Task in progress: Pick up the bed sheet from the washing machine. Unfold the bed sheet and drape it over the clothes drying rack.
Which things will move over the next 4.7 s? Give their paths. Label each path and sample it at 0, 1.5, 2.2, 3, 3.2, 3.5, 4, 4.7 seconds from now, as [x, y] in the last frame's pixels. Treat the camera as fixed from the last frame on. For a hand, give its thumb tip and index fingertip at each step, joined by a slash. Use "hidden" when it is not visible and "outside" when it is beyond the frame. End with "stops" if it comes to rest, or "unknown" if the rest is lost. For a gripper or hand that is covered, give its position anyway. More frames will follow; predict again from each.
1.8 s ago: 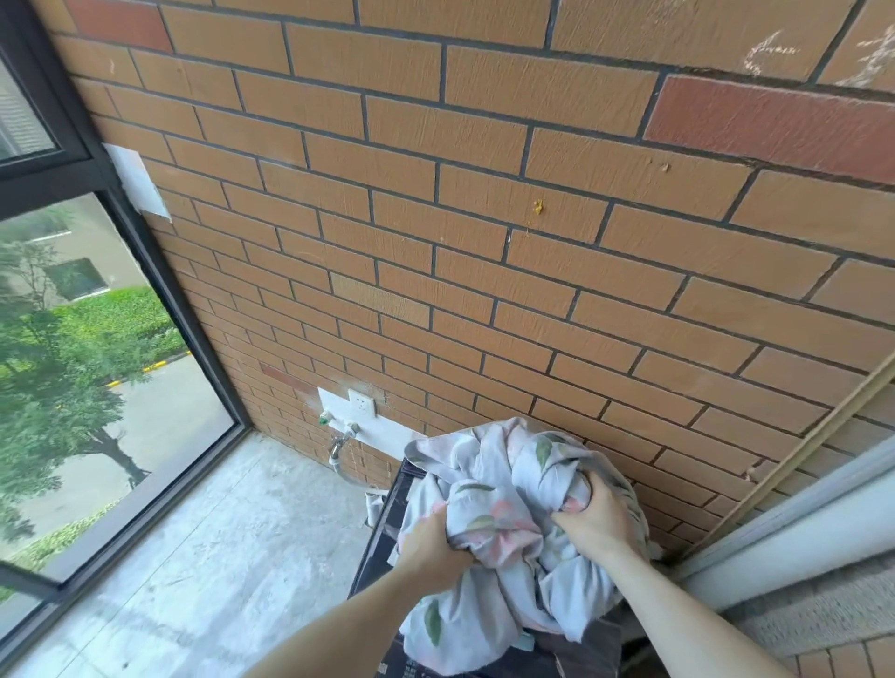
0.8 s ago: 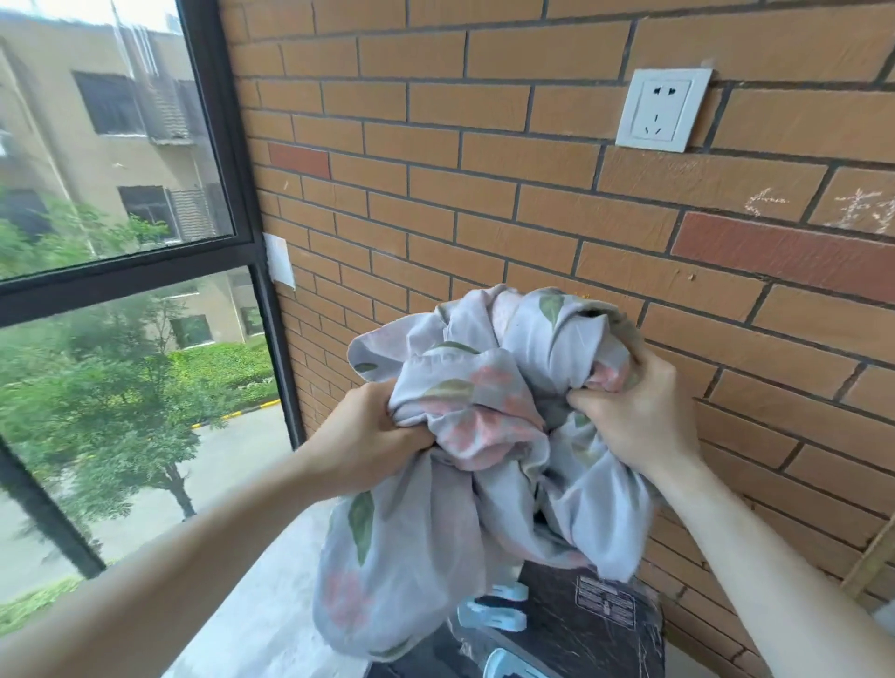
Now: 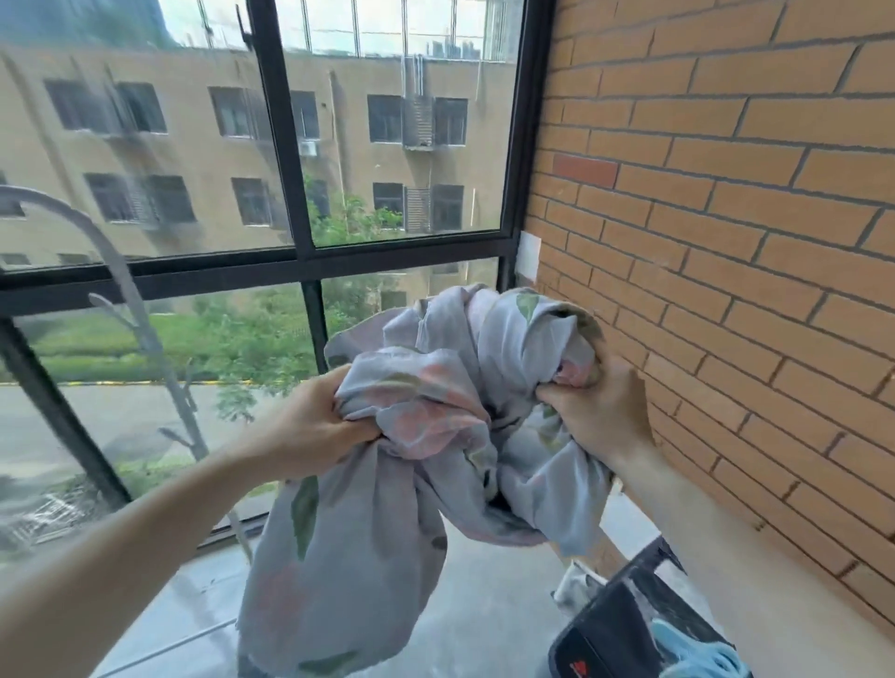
light gray floral bed sheet: [427, 454] outside outside hidden hidden hidden hidden hidden
left hand: [391, 423]/[397, 389] outside outside unknown
right hand: [541, 391]/[555, 353] [43, 575]/[105, 564] outside outside outside unknown

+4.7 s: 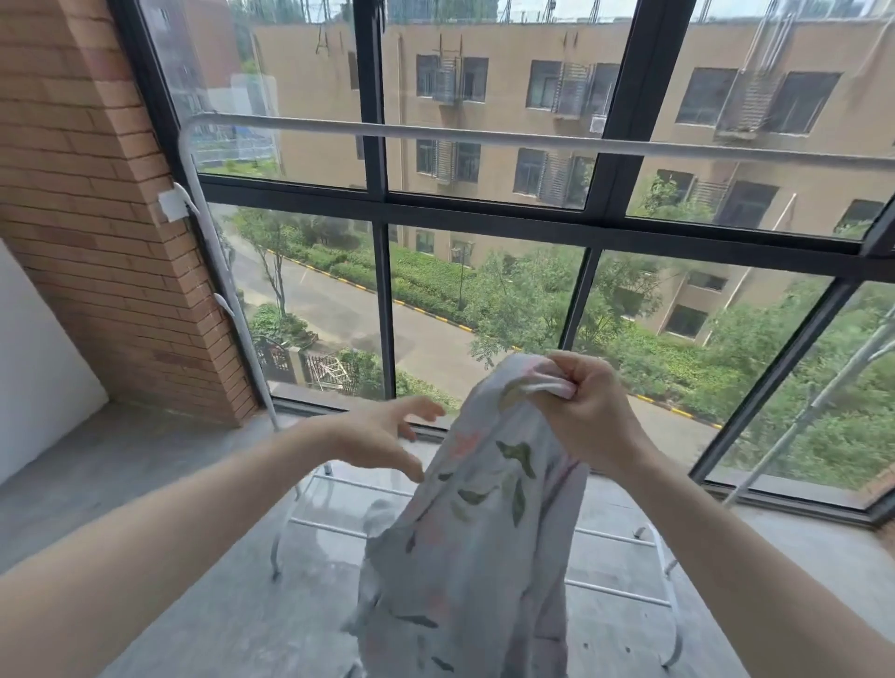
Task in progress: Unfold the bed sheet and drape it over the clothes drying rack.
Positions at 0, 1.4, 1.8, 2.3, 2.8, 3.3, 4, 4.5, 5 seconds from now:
light gray floral bed sheet: [475, 538] [495, 518] [440, 529] [446, 507] [446, 469] [434, 488] [456, 480] [467, 447] [456, 412]
left hand: [423, 474]/[440, 426] [362, 422]/[359, 434] [485, 344]/[454, 364] [302, 390]/[324, 394] [372, 300]/[352, 312] [462, 361]/[466, 347] [448, 325]/[435, 341] [371, 281]/[374, 291] [372, 253]/[358, 258]
right hand: [526, 383]/[542, 407] [649, 403]/[651, 418] [455, 420]/[460, 403] [538, 414]/[545, 426] [542, 319]/[565, 360] [454, 317]/[484, 360] [496, 421]/[503, 424] [674, 284]/[650, 280] [565, 207]/[579, 249]

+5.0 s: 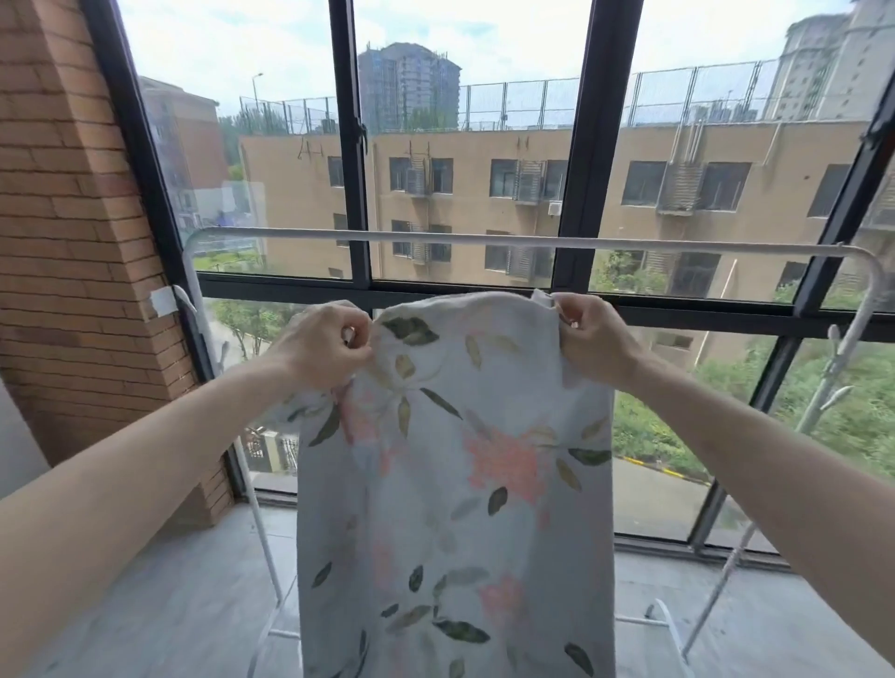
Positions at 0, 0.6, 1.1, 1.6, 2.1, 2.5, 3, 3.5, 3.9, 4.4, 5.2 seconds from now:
light gray floral bed sheet: [454, 489] [465, 512] [463, 475] [482, 484] [456, 481] [498, 471] [495, 510] [440, 509] [431, 452] [447, 409] [465, 292]
left hand: [371, 347]/[360, 352] [433, 333]/[397, 356] [394, 350]/[362, 367] [470, 358]/[473, 366] [412, 298]/[407, 323] [487, 373]/[470, 297] [353, 431]/[335, 390] [430, 305]/[394, 310] [337, 317]/[332, 339] [317, 212]/[309, 241] outside/[302, 12]
right hand: [534, 302]/[549, 335] [538, 385]/[558, 410] [607, 354]/[606, 370] [504, 327]/[520, 339] [569, 460]/[574, 483] [517, 279]/[538, 310] [615, 357]/[648, 383] [417, 391]/[426, 382] [493, 304]/[511, 323] [523, 245]/[553, 273] outside/[602, 37]

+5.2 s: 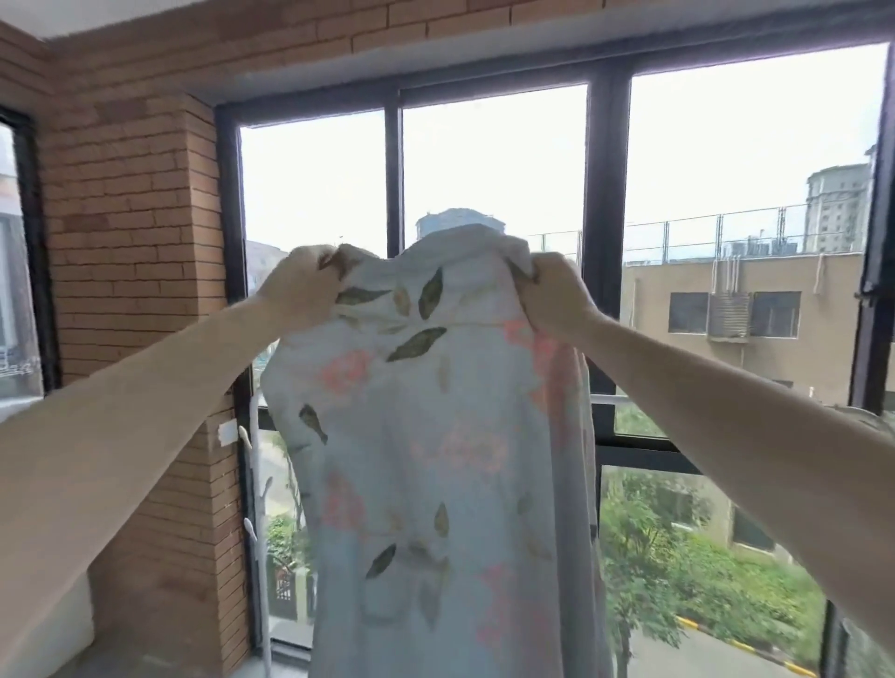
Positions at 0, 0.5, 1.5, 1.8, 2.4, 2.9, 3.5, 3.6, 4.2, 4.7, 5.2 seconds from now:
light gray floral bed sheet: [445, 461] [423, 501] [321, 532] [333, 511] [367, 502] [348, 518] [355, 474] [348, 481] [300, 511] [334, 517] [327, 503]
left hand: [347, 251]/[345, 284] [293, 316]/[309, 309] [289, 297]/[262, 331] [276, 345]/[265, 342] [352, 340]/[339, 363] [289, 300]/[265, 327] [255, 255]/[206, 288] [234, 275]/[200, 302] [255, 270]/[235, 295] [197, 303]/[183, 335] [201, 326]/[160, 327]
right hand: [511, 260]/[531, 293] [499, 323]/[532, 351] [465, 499]/[471, 529] [496, 399]/[495, 431] [413, 338]/[446, 372] [484, 463]/[483, 499] [452, 289]/[478, 328] [489, 282]/[502, 338] [430, 494]/[446, 543] [438, 239]/[456, 286] [508, 279]/[499, 319]

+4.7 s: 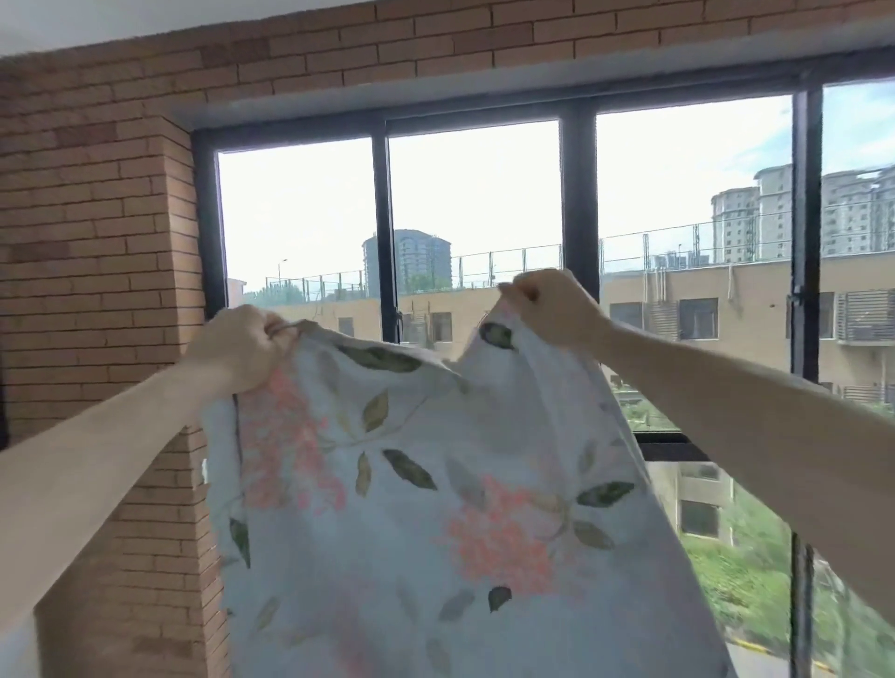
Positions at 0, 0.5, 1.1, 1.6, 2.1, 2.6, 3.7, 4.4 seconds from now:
light gray floral bed sheet: [454, 510] [444, 499] [463, 502] [417, 516] [434, 542] [424, 547] [451, 532] [444, 520]
left hand: [299, 323]/[283, 354] [300, 345]/[277, 346] [355, 337]/[344, 358] [416, 304]/[401, 334] [380, 395]/[409, 407] [413, 359]/[427, 370] [364, 350]/[357, 378] [321, 343]/[341, 350]
right hand: [522, 258]/[543, 298] [577, 290]/[569, 324] [608, 326]/[611, 358] [470, 470]/[478, 492] [486, 390]/[510, 424] [502, 537]/[518, 558] [545, 366]/[573, 393] [544, 316]/[568, 348]

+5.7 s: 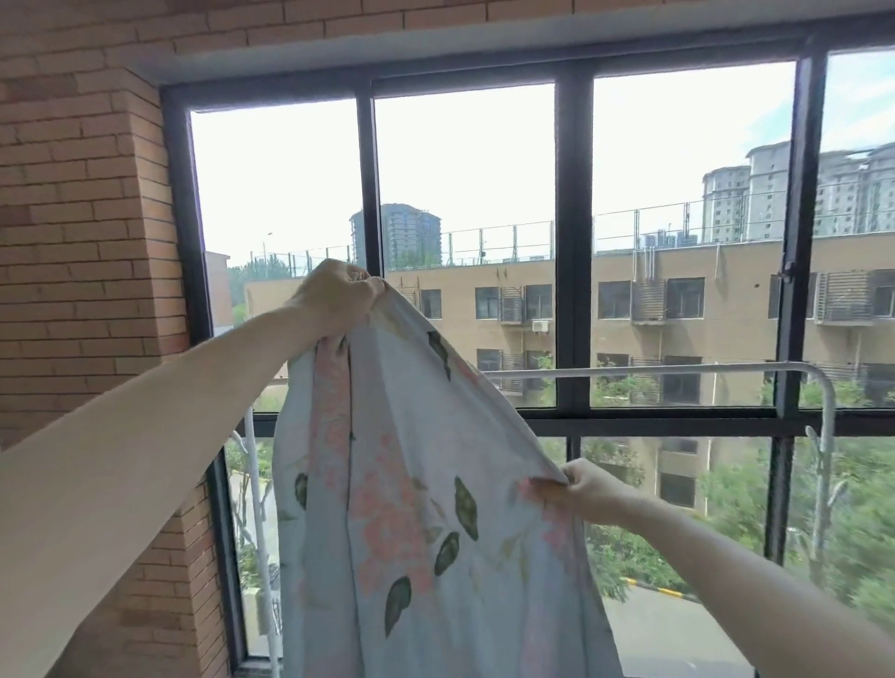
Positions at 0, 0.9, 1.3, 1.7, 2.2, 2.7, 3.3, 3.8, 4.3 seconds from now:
light gray floral bed sheet: [427, 510] [455, 465] [447, 472] [460, 465] [428, 494] [434, 499] [453, 462] [455, 508] [459, 491]
left hand: [376, 288]/[361, 297] [315, 319]/[303, 339] [385, 330]/[382, 331] [413, 389]/[413, 404] [410, 284]/[404, 307] [422, 297]/[373, 312] [318, 328]/[313, 334] unknown
right hand: [523, 493]/[545, 518] [541, 285]/[571, 309] [518, 291]/[528, 318] [491, 286]/[508, 309] [507, 407]/[519, 442] [549, 488]/[548, 495] [603, 264]/[581, 266] [532, 301]/[529, 310] [540, 284]/[564, 326]

